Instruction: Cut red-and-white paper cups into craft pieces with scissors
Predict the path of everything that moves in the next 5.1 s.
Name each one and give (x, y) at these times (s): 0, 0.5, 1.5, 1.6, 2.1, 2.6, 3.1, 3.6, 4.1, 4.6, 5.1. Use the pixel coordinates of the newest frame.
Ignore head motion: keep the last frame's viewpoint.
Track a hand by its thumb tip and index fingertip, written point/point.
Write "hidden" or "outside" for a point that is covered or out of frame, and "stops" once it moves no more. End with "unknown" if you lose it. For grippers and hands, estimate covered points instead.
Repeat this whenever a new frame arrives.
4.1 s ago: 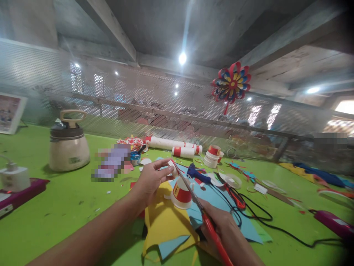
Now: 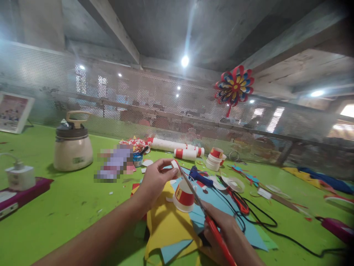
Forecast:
right hand: (209, 229)/(191, 201) (210, 229)/(192, 202) (209, 230)/(191, 202) (208, 230)/(192, 202) (207, 226)/(193, 199) (211, 227)/(193, 200) (207, 224)/(194, 199) (207, 222)/(195, 199) (208, 223)/(194, 199) (204, 222)/(193, 201) (208, 228)/(194, 199)

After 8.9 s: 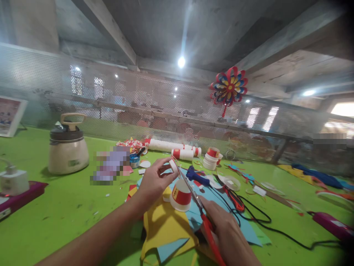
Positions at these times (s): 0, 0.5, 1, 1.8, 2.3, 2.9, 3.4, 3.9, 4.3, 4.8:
large scissors with red and yellow handles: (203, 216) (213, 211) (211, 206) (209, 211) (207, 213) (198, 224) (204, 211) (203, 205) (196, 201) (194, 197)
round white paper cup base: (173, 166) (176, 169) (163, 163) (162, 164) (156, 160) (145, 165) (157, 169) (156, 165) (166, 176) (176, 204)
bottomless red-and-white paper cup: (181, 196) (181, 196) (181, 196) (181, 196) (181, 196) (181, 196) (181, 196) (183, 184) (183, 177) (184, 175)
left hand: (179, 173)/(175, 160) (181, 175)/(178, 160) (162, 158)/(166, 152) (160, 154)/(171, 159) (151, 148)/(162, 159) (145, 153)/(148, 160) (167, 171)/(161, 160) (166, 166)/(160, 161) (175, 179)/(173, 172) (183, 218)/(188, 190)
right hand: (202, 219)/(194, 197) (212, 215)/(200, 191) (212, 216)/(200, 195) (207, 217)/(198, 197) (204, 218)/(198, 200) (200, 234)/(191, 216) (206, 215)/(196, 206) (200, 213)/(195, 201) (194, 200)/(191, 194) (191, 201)/(190, 194)

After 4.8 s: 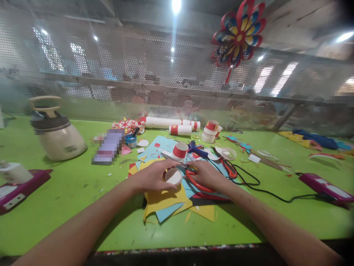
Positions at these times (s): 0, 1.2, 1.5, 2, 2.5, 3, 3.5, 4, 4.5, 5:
large scissors with red and yellow handles: (189, 171) (188, 177) (190, 177) stops
round white paper cup base: (173, 177) (169, 188) stops
small red paper cup square: (157, 146) (157, 146) (157, 146) (157, 146) (158, 147) (157, 145) (181, 163) (189, 176) (177, 170) (131, 134)
left hand: (177, 191)/(183, 167) (165, 194)/(181, 184) (164, 163)/(164, 167) (154, 149)/(151, 154) (162, 146)/(161, 142) (163, 142)/(161, 141) (174, 167)/(184, 164) (178, 169)/(183, 163) (178, 167)/(176, 168) (130, 132)/(126, 132)
right hand: (187, 174)/(187, 168) (195, 181)/(185, 172) (197, 185)/(187, 171) (198, 185)/(192, 176) (199, 185)/(192, 178) (199, 185)/(192, 178) (193, 178)/(187, 173) (194, 173)/(195, 178) (183, 172)/(183, 176) (182, 216)/(174, 199)

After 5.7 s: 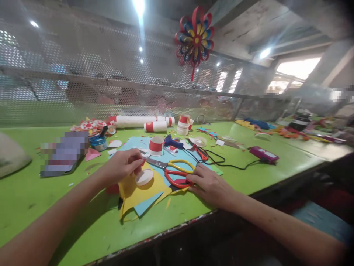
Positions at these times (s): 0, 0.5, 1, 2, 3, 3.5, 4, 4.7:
small red paper cup square: (138, 169) (137, 162) (137, 162) (136, 159) (135, 161) (137, 162) (150, 162) (152, 158)
small red-and-white paper cup scrap: hidden hidden hidden hidden hidden (173, 147) (152, 159) (153, 157)
left hand: (145, 162)/(141, 166) (144, 157)/(140, 161) (142, 156)/(139, 160) (140, 155)/(138, 159) (140, 155)/(138, 160) (144, 154)/(142, 158) (153, 158)/(155, 160) (154, 160)/(154, 159)
right hand: (189, 186)/(186, 183) (180, 156)/(179, 152) (180, 155)/(178, 151) (180, 158)/(178, 154) unknown

